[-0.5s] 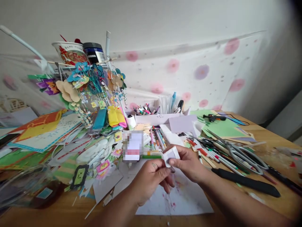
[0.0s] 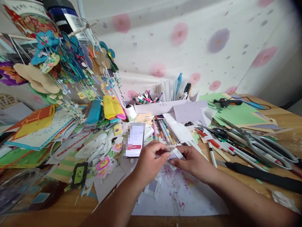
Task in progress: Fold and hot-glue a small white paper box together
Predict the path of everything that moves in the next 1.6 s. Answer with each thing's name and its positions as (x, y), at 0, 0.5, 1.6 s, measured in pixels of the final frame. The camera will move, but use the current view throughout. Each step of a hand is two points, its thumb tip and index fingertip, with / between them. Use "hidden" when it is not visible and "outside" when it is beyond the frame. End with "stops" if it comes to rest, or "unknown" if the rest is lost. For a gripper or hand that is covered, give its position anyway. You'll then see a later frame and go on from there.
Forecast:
small white folded paper box: (176, 154) (174, 162) (185, 144)
left hand: (169, 154)/(169, 153) (163, 151)/(162, 158) (180, 180)/(174, 178)
right hand: (170, 162)/(169, 162) (171, 168)/(171, 169) (179, 145)/(182, 149)

